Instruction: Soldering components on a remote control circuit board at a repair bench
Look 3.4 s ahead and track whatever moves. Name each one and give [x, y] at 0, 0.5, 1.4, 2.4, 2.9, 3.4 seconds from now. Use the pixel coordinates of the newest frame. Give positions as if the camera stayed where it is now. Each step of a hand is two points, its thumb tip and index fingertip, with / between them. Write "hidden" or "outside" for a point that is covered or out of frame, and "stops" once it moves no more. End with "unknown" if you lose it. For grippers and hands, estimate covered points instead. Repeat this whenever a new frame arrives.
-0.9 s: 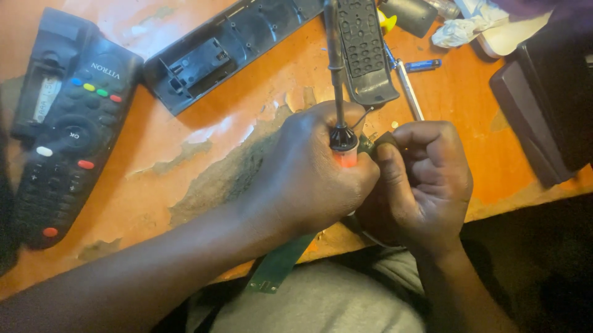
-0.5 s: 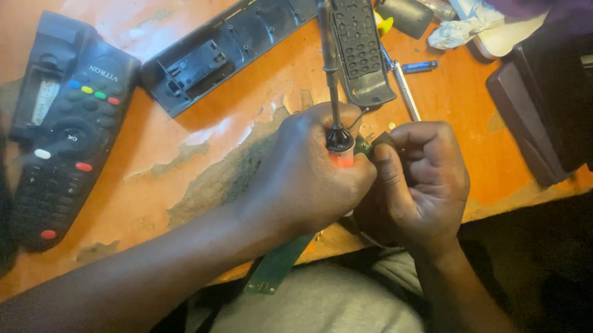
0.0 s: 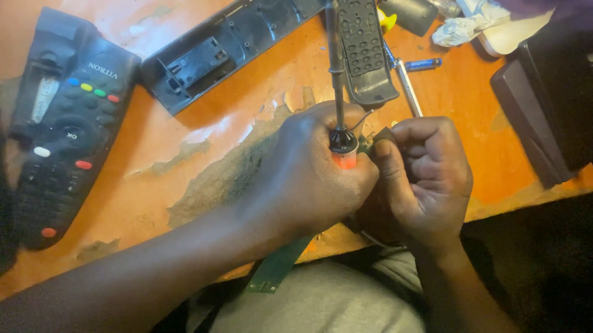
soldering iron with red and white handle: [344, 145] [341, 143] [342, 138] [338, 136] [336, 135] [332, 128]
flat metal blade: [384, 141] [382, 144] [395, 142] [446, 121] stops
left hand: [353, 161]/[337, 159] [355, 163]/[333, 158] [369, 162]/[375, 153] [356, 162]/[336, 157] [365, 160]/[337, 157] [368, 149]/[341, 148]
right hand: [382, 144]/[394, 140] [382, 147]/[393, 144] [402, 143]/[410, 144] [501, 88]/[505, 77] unknown

